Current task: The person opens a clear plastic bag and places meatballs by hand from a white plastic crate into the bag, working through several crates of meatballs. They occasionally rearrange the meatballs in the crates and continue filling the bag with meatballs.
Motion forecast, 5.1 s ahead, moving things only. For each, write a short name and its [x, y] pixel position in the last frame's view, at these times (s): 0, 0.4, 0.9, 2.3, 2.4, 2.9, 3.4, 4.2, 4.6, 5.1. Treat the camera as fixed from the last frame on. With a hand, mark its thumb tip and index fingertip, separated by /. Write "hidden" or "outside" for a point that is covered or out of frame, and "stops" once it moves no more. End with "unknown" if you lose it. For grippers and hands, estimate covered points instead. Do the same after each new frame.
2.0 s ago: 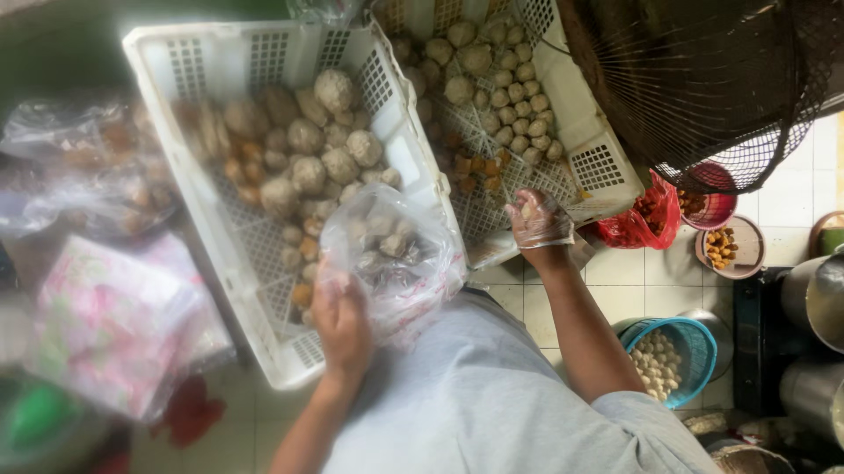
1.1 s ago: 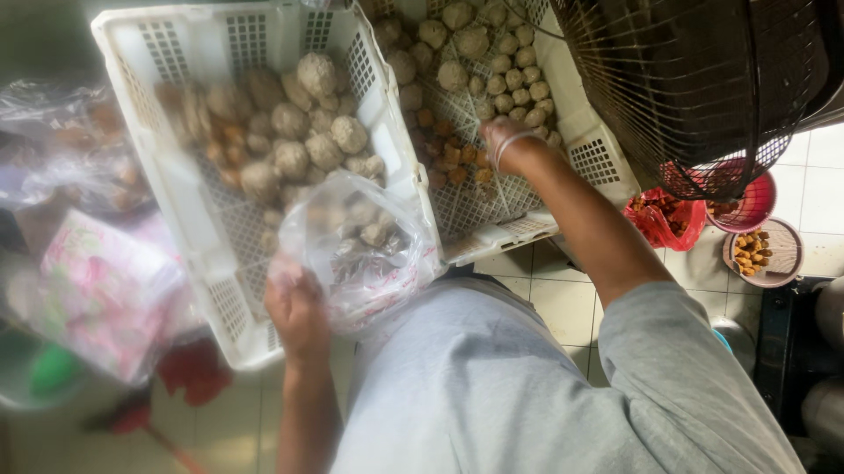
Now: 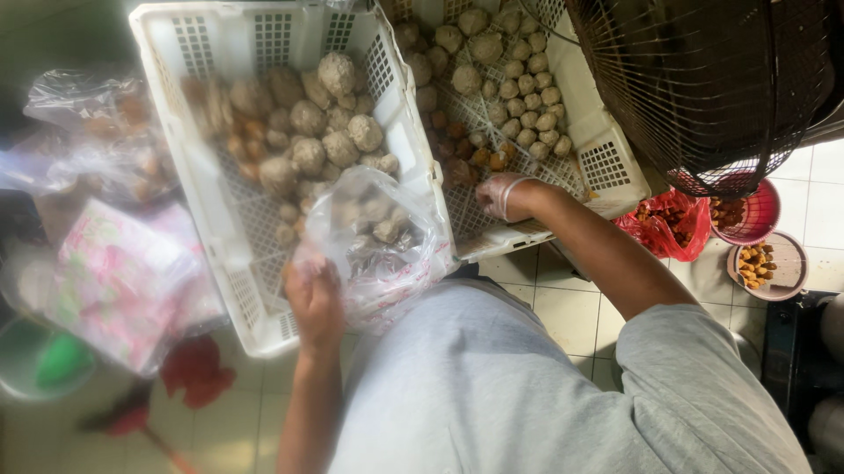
left hand: [314, 257]/[326, 271] [322, 257]/[332, 263] [311, 259]/[328, 252] [320, 259]/[327, 249] [319, 258]/[330, 258] [317, 264]/[327, 267] [319, 265]/[326, 258] [316, 259]/[320, 242] [316, 257]/[322, 243] [321, 265]/[327, 248]
right hand: [486, 213]/[483, 205] [476, 185]/[460, 161] [483, 192]/[468, 174] [489, 204]/[493, 186] [489, 202]/[493, 187] [486, 218]/[493, 203] [486, 218]/[491, 205] [485, 139]/[469, 127] [522, 152]/[526, 144] [555, 164]/[549, 148]

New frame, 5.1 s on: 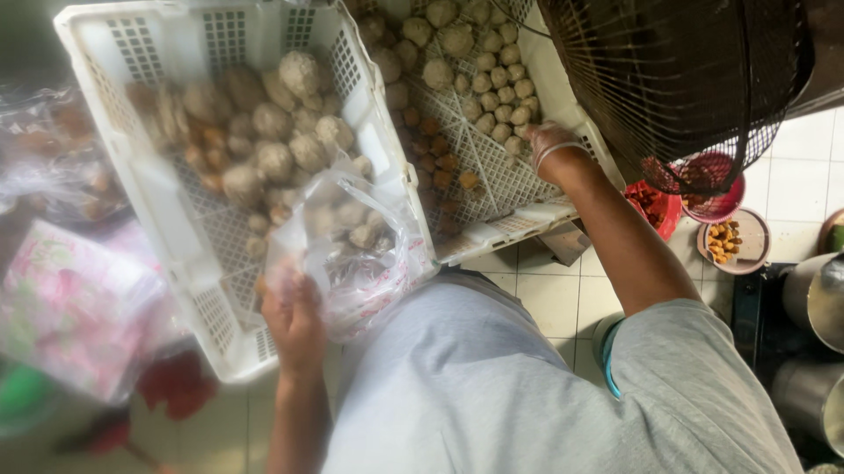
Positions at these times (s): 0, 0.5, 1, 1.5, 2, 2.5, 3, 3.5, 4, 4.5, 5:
clear plastic bag with pink print: [348, 253] [348, 259] [347, 252] [346, 245] [336, 260] [320, 269] [316, 276] [313, 275] [303, 272] [326, 263] [325, 261]
small pale meatball: hidden hidden hidden hidden [533, 187] [521, 192] [533, 187] [490, 207] [342, 247] hidden hidden
left hand: [300, 277]/[306, 258] [297, 282]/[302, 261] [299, 276]/[299, 254] [296, 270]/[295, 248] [290, 283]/[289, 257] [276, 291]/[276, 268] [276, 294]/[273, 268] [266, 292]/[283, 283] [267, 291]/[278, 264] [274, 286]/[275, 256] [279, 285]/[282, 257]
right hand: [536, 155]/[529, 139] [516, 133]/[515, 105] [513, 138]/[516, 118] [524, 123]/[517, 96] [518, 186]/[519, 174] [509, 187]/[516, 182] [531, 173]/[530, 177] [494, 189]/[493, 185] [353, 274]/[332, 232] [391, 283]/[387, 274] [496, 171]/[489, 156]

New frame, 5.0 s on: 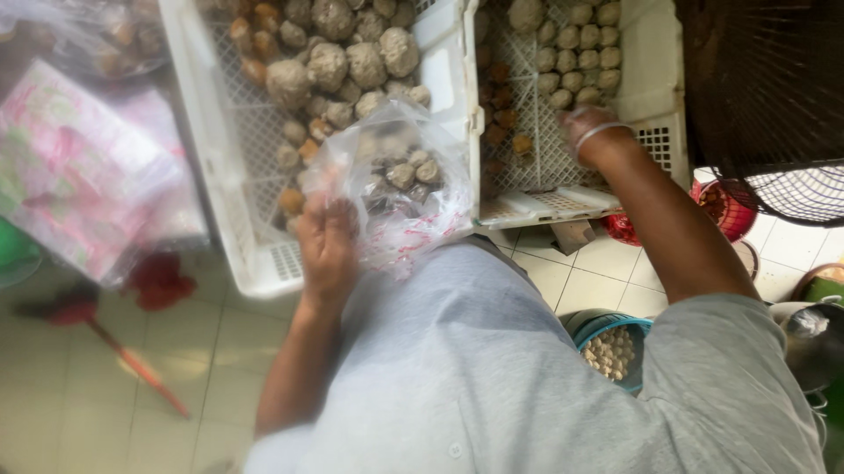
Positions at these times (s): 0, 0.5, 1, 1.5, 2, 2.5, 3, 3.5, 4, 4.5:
right hand: [566, 141]/[563, 122] [514, 131]/[512, 137] [538, 121]/[539, 109] [585, 135]/[578, 122] [427, 216]/[415, 176] [555, 115]/[552, 102] [449, 202]/[426, 165] [542, 83]/[541, 63] [441, 162]/[423, 128] [539, 89]/[540, 81]

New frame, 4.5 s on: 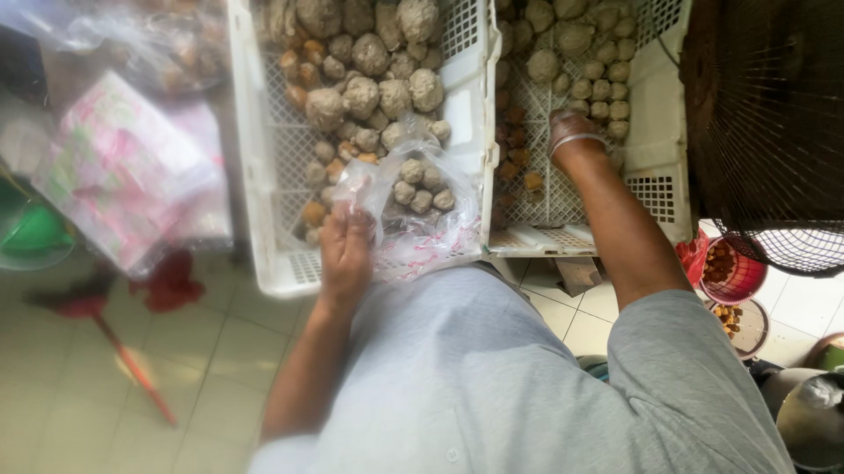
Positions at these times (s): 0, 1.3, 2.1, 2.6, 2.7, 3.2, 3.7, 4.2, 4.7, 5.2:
clear plastic bag with pink print: [411, 208] [415, 222] [389, 203] [383, 218] [385, 218] [378, 221] [381, 215] [379, 216] [380, 215] [369, 219]
left hand: [359, 211]/[368, 184] [374, 244]/[341, 193] [348, 210]/[350, 181] [340, 225]/[346, 202] [341, 225]/[349, 203] [342, 221]/[353, 212] [340, 224]/[343, 198] [339, 224]/[338, 193] [340, 221]/[339, 192] [340, 220]/[344, 205]
right hand: [553, 134]/[554, 128] [509, 201]/[510, 171] [467, 174]/[454, 160] [558, 137]/[566, 112] [580, 143]/[579, 129] [421, 244]/[402, 217] [567, 110]/[575, 105] [441, 226]/[420, 186] [584, 110]/[595, 94] [439, 231]/[414, 194]

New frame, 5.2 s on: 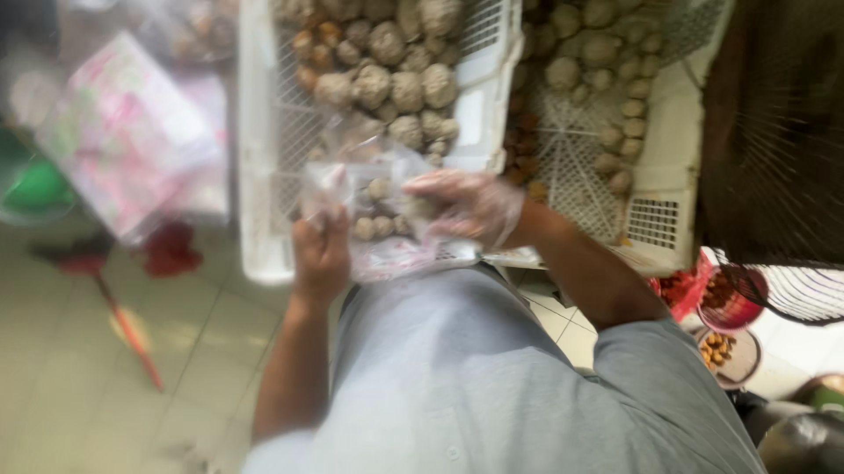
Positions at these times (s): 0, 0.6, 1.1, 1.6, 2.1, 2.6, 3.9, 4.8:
clear plastic bag with pink print: [369, 211] [376, 207] [366, 208] [374, 204] [368, 202] [379, 193] [343, 222] [348, 222]
left hand: [341, 209]/[347, 194] [340, 212]/[338, 181] [337, 213]/[333, 183] [336, 212]/[335, 184] [333, 212]/[329, 182] [339, 208]/[339, 193] [308, 224]/[323, 238] [318, 222]/[328, 215]
right hand: [438, 230]/[417, 191] [582, 107]/[589, 96] [420, 192]/[400, 187] [587, 86]/[600, 80] [433, 181]/[416, 154] [615, 57]/[622, 38] [480, 162]/[481, 169] [395, 252]/[380, 215]

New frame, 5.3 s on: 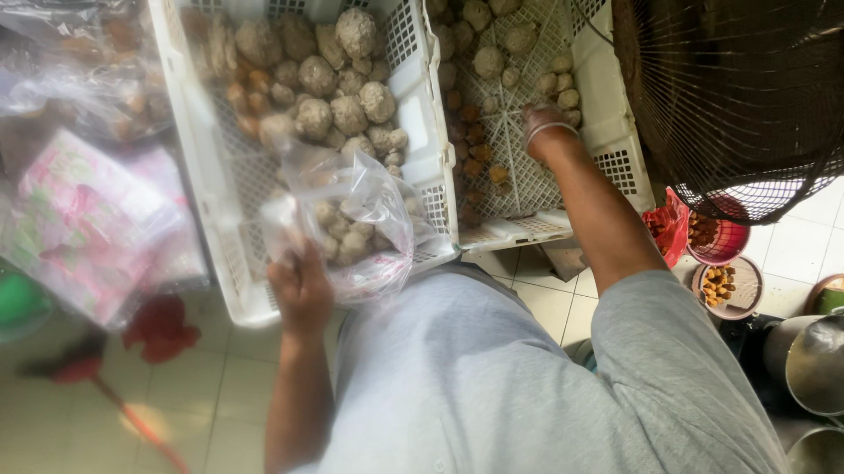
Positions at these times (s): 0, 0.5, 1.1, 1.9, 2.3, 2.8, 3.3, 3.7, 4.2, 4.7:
left hand: [309, 243]/[319, 235] [306, 244]/[314, 226] [311, 241]/[320, 239] [307, 240]/[324, 251] [305, 241]/[320, 248] [304, 240]/[318, 250] [305, 242]/[319, 251] [303, 244]/[308, 227] [302, 245]/[305, 225] [303, 244]/[308, 233]
right hand: [519, 128]/[523, 116] [437, 111]/[432, 106] [474, 120]/[468, 111] [503, 94]/[510, 84] [399, 216]/[375, 184] [539, 77]/[552, 56] [485, 91]/[489, 63] [442, 107]/[440, 120] [486, 115]/[488, 95] [542, 99]/[550, 78]

